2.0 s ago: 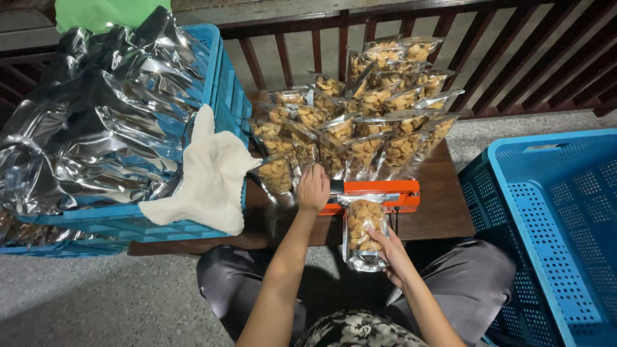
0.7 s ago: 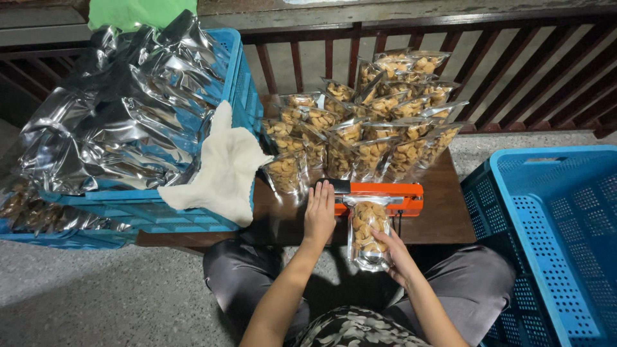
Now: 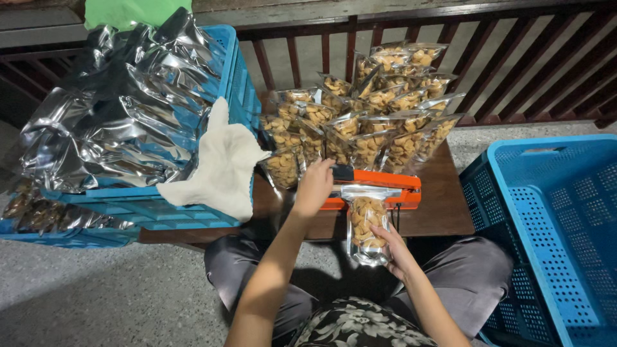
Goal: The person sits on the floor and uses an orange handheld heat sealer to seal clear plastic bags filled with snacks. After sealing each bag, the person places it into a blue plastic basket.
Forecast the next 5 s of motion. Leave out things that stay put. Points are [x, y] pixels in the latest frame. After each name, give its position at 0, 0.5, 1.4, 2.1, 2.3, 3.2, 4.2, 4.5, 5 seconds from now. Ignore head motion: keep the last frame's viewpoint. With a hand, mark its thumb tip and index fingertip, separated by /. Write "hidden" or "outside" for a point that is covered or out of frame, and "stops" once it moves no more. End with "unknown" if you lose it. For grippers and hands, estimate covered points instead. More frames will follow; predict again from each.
clear snack pouch: [367, 227] [371, 230] [393, 235] [387, 238] [386, 239] [380, 241] [368, 221] stops
left hand: [330, 169]/[333, 160] [336, 191]/[339, 184] [361, 194]/[370, 180] [358, 191]/[364, 185] [357, 191]/[362, 186] [355, 195]/[356, 187] [322, 185]/[325, 170] [322, 187]/[323, 174] [320, 186]/[322, 176]
right hand: [374, 228]/[370, 218] [385, 240]/[379, 225] [403, 253]/[402, 227] [396, 254]/[396, 230] [396, 254]/[396, 230] [384, 260]/[389, 233] [374, 222]/[371, 213] stops

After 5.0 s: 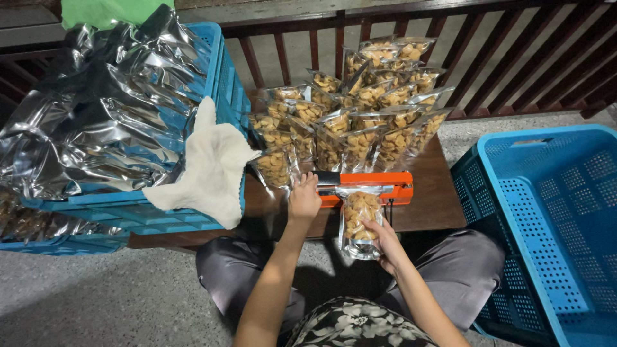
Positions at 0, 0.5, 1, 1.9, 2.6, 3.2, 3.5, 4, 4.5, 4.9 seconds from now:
orange heat sealer: [366, 186] [367, 187] [366, 186] [365, 185] [353, 186] stops
clear snack pouch: [361, 222] [361, 224] [361, 225] [364, 230] [416, 220] [498, 213] [540, 211] outside [607, 269] [593, 277]
left hand: [313, 187]/[315, 176] [314, 191]/[315, 177] [314, 191]/[314, 176] [318, 171]/[319, 161] [362, 173]/[375, 164] [451, 171]/[439, 146] [510, 208]/[486, 180] [587, 237]/outside [577, 265]/[571, 258] [579, 291]/[580, 289]
right hand: [366, 222]/[363, 212] [368, 224]/[364, 215] [368, 223]/[364, 215] [377, 232]/[367, 225] [418, 241]/[414, 211] [479, 242]/[483, 214] [508, 240]/[517, 218] outside [611, 278]/[613, 270] [596, 280]/[606, 278]

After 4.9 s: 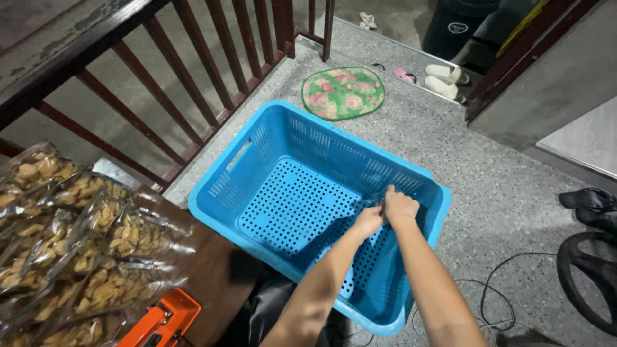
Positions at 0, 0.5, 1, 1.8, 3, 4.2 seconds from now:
orange heat sealer: [159, 326] [159, 326] [159, 326] [159, 326] [171, 328] [175, 317]
clear snack pouch: [382, 210] [412, 202] stops
left hand: [389, 215]/[390, 208] [266, 213]/[261, 194] outside outside outside outside
right hand: [388, 200]/[392, 190] [277, 209]/[277, 196] outside outside outside outside

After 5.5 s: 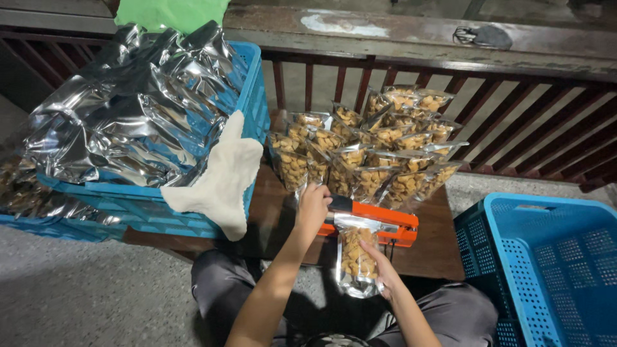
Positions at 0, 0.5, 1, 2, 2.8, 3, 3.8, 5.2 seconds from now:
clear snack pouch: [359, 256] [364, 262] [411, 260] [583, 337] outside stops
clear snack pouch: [405, 187] [405, 187] [405, 187] [405, 187] [405, 187] [405, 187] [432, 189] [358, 265]
left hand: [330, 199]/[328, 194] [352, 254]/[354, 250] [410, 257]/[410, 242] [595, 320]/[575, 309] [571, 323]/[574, 317] [511, 220]/[516, 213] [424, 161]/[436, 155] [317, 201]/[316, 199]
right hand: [363, 243]/[350, 247] [370, 254]/[358, 250] [420, 260]/[417, 245] [575, 331]/[604, 338] [567, 326]/[560, 320] [535, 271]/[527, 263] [426, 206]/[472, 183] [362, 253]/[361, 246]

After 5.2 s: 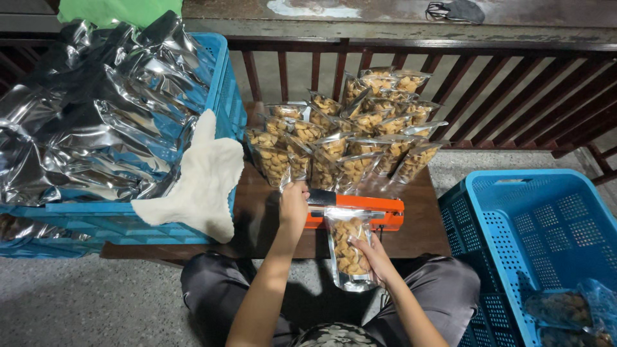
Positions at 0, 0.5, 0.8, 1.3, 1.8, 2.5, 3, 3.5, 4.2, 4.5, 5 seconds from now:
orange heat sealer: [354, 209] [354, 210] [353, 209] [352, 210] [352, 210] [353, 208] [338, 210] stops
clear snack pouch: [351, 250] [353, 249] [353, 249] [352, 250] [352, 251] [352, 249] [377, 249] [437, 244] [553, 266] [523, 275] [542, 281]
left hand: [305, 192]/[304, 190] [300, 196]/[301, 193] [300, 196]/[302, 194] [301, 197]/[302, 194] [301, 197]/[301, 195] [306, 190]/[305, 190] [359, 228]/[346, 212] [426, 223]/[422, 212] [546, 244]/[546, 238] [528, 251]/[523, 247] [543, 268]/[537, 253]
right hand: [353, 240]/[352, 232] [355, 239]/[355, 232] [356, 240]/[355, 232] [355, 241]/[355, 234] [354, 240]/[355, 234] [357, 239]/[353, 232] [386, 251]/[384, 230] [447, 256]/[460, 225] [549, 271]/[554, 274] [525, 275]/[538, 278] [552, 278]/[549, 279]

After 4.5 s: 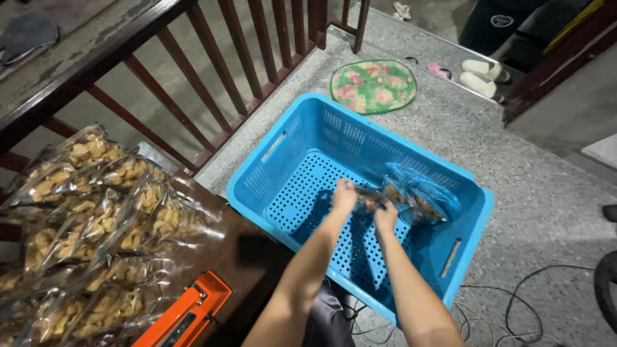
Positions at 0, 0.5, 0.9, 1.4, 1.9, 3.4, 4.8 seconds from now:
orange heat sealer: [183, 316] [183, 316] [183, 316] [183, 316] [183, 316] [197, 303] [199, 304]
clear snack pouch: [366, 199] [380, 187] stops
clear snack pouch: [178, 220] [178, 220] [178, 220] [181, 222] [178, 286] outside outside
left hand: [352, 179]/[349, 177] [373, 177]/[362, 168] [366, 177]/[350, 155] [155, 239]/[143, 231] outside outside outside
right hand: [365, 199]/[375, 192] [382, 182]/[382, 182] [366, 180]/[362, 180] [230, 224]/[225, 212] [165, 343]/[163, 272] outside outside

